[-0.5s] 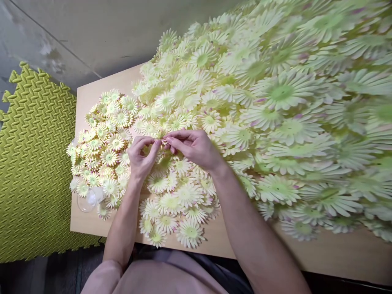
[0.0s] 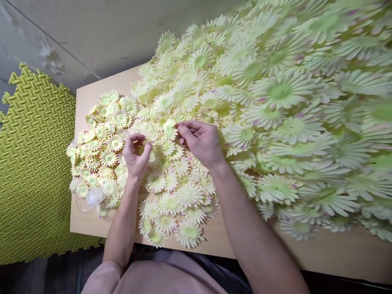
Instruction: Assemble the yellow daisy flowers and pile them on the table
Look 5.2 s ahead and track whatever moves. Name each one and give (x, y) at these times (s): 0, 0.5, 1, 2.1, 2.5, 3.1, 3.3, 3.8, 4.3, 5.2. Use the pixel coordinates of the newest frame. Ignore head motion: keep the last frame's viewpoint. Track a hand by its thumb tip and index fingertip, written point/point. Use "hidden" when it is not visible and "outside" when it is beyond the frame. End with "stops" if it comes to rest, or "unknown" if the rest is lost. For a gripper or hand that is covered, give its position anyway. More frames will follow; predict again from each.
stack of yellow daisy petal layers: (170, 129) (161, 140) stops
left hand: (148, 142)/(146, 140) (159, 143)/(157, 141) (159, 143)/(159, 142) (160, 144)/(161, 143) (161, 144)/(161, 143) (161, 144)/(159, 143) stops
right hand: (176, 128)/(175, 130) (163, 142)/(160, 140) (163, 144)/(160, 142) (164, 143)/(160, 145) (164, 144)/(160, 144) (165, 144)/(160, 145) (165, 144)/(160, 145) (166, 144)/(161, 145) (166, 144)/(162, 144) (163, 142)/(160, 141)

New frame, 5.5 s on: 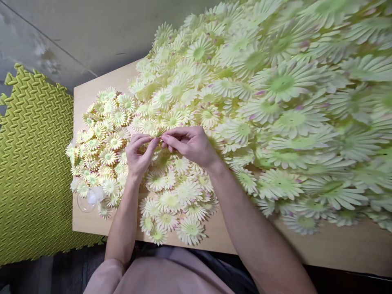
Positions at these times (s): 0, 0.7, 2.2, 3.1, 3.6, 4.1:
stack of yellow daisy petal layers: (160, 138) (160, 137) (161, 129) (160, 137) stops
left hand: (158, 141)/(157, 140) (158, 141)/(157, 141) (166, 147)/(156, 130) (163, 146)/(160, 137) (158, 141)/(152, 136) (153, 143)/(153, 133)
right hand: (163, 141)/(158, 139) (164, 139)/(161, 140) (169, 129)/(169, 134) (162, 138)/(164, 137) (160, 145)/(163, 137) (165, 139)/(167, 145)

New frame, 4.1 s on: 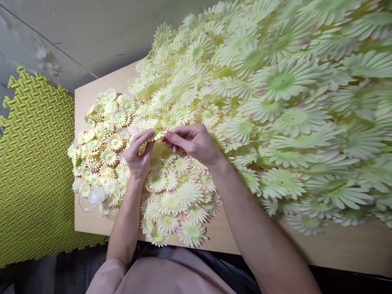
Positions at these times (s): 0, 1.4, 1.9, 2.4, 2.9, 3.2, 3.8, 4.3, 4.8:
stack of yellow daisy petal layers: (159, 135) (160, 140) (161, 139) (161, 139) (162, 139) (160, 140) (160, 136) (166, 127) (159, 136)
left hand: (153, 143)/(153, 133) (160, 144)/(159, 141) (159, 143)/(160, 141) (157, 142)/(157, 142) (161, 144)/(160, 141) (156, 141)/(158, 141) (158, 141)/(155, 139) (150, 138)/(145, 132) (158, 141)/(158, 139)
right hand: (165, 139)/(167, 145) (162, 144)/(159, 143) (163, 143)/(160, 143) (164, 142)/(162, 143) (164, 142)/(161, 143) (166, 140)/(164, 141) (162, 141)/(159, 141) (172, 127)/(171, 131) (162, 141)/(157, 142)

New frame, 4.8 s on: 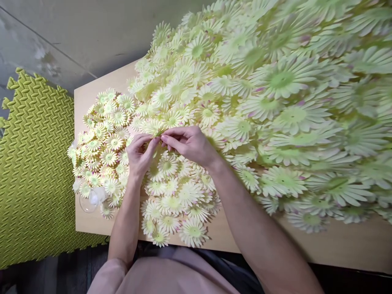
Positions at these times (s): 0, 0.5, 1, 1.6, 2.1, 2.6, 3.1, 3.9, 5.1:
stack of yellow daisy petal layers: (159, 136) (159, 135) (159, 136) (176, 125) (177, 119) (158, 131) (158, 137) (156, 132) (159, 134)
left hand: (158, 141)/(157, 138) (157, 140)/(160, 138) (158, 140)/(159, 140) (148, 138)/(148, 146) (141, 135)/(142, 142) (152, 139)/(148, 135) (156, 140)/(157, 139) (149, 137)/(150, 137) (158, 141)/(156, 140)
right hand: (161, 141)/(157, 142) (163, 137)/(163, 141) (160, 143)/(162, 142) (182, 118)/(182, 125) (187, 112)/(185, 119) (161, 136)/(164, 136) (161, 141)/(160, 144) (163, 137)/(163, 136) (162, 136)/(161, 136)

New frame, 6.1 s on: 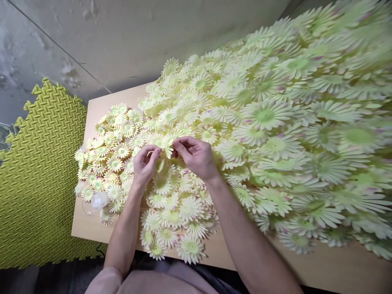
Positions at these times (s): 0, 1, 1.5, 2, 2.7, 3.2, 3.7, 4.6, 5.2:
stack of yellow daisy petal layers: (166, 146) (165, 147) (164, 150) (162, 147) (165, 147) (165, 149) (190, 134) hidden hidden
left hand: (160, 151)/(161, 151) (160, 151)/(163, 151) (163, 152)/(163, 151) (158, 149)/(159, 150) (162, 151)/(163, 150) (165, 155)/(159, 145) (140, 147)/(134, 143) (88, 164)/(88, 160) (153, 240)/(152, 226)
right hand: (172, 146)/(171, 148) (170, 147)/(169, 149) (167, 151)/(166, 152) (169, 150)/(167, 149) (167, 153)/(167, 152) (168, 155)/(167, 153) (196, 131)/(193, 137) (155, 166)/(152, 159) (174, 185)/(158, 171)

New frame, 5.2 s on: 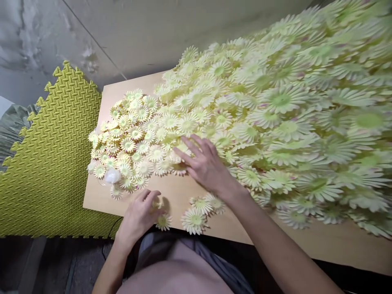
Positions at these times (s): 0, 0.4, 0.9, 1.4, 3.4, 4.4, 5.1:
small stack of yellow daisy petals: hidden hidden hidden hidden hidden (141, 145) (195, 129)
yellow daisy flower: (163, 220) (168, 211) (173, 199) (173, 199) hidden hidden hidden
right hand: (184, 165)/(170, 150) (135, 173)/(131, 164) (157, 145)/(148, 148) (127, 165)/(126, 160) (91, 188)/(103, 177) (135, 149)/(137, 150) (204, 132)/(201, 136)

